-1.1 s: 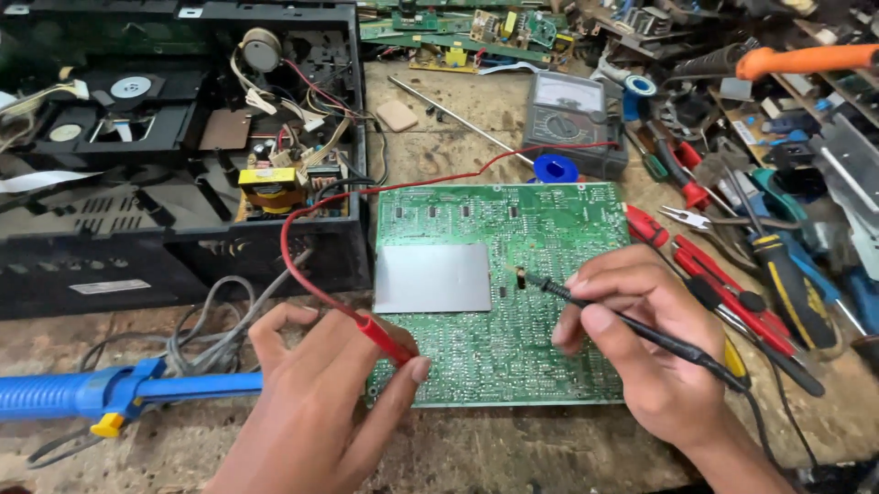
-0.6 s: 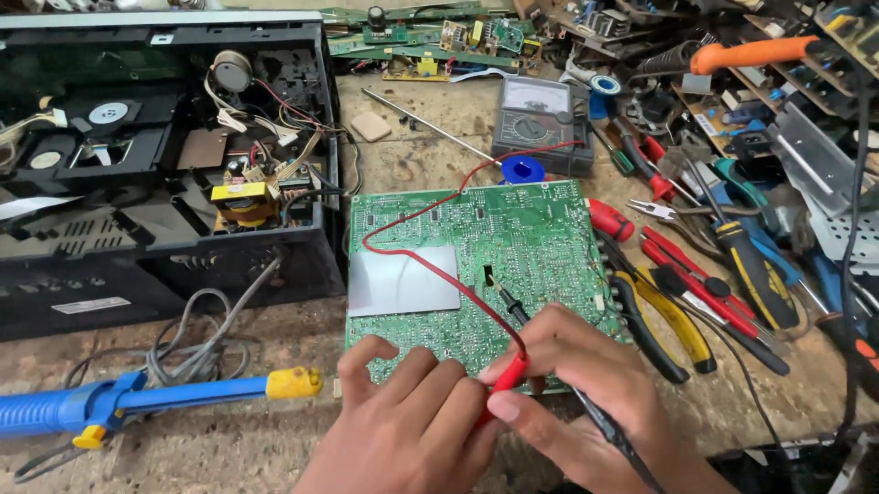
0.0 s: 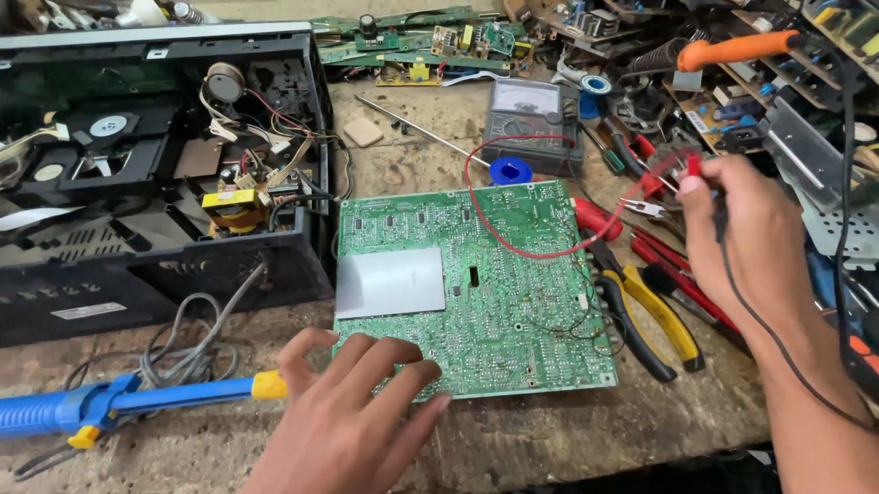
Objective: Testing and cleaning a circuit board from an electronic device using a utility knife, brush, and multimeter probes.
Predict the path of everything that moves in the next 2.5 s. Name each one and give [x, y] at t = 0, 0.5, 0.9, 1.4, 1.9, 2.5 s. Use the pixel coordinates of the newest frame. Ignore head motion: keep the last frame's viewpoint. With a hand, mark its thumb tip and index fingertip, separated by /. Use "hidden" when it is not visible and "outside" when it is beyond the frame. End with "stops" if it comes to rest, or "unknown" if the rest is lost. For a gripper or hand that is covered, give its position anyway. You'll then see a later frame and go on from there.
red multimeter probe: [694, 169] [638, 230] stops
black multimeter probe: [717, 203] [653, 228] [630, 252] hidden hidden hidden
left hand: [441, 393]/[426, 387] [446, 390]/[432, 380] [471, 399]/[461, 384] [483, 424]/[468, 394] [441, 401]/[428, 378] [422, 409]/[422, 371]
right hand: [694, 181]/[699, 185] [645, 248]/[630, 194] [617, 265]/[633, 222] [768, 232]/[662, 217] [602, 319]/[590, 288] [639, 464]/[620, 382]

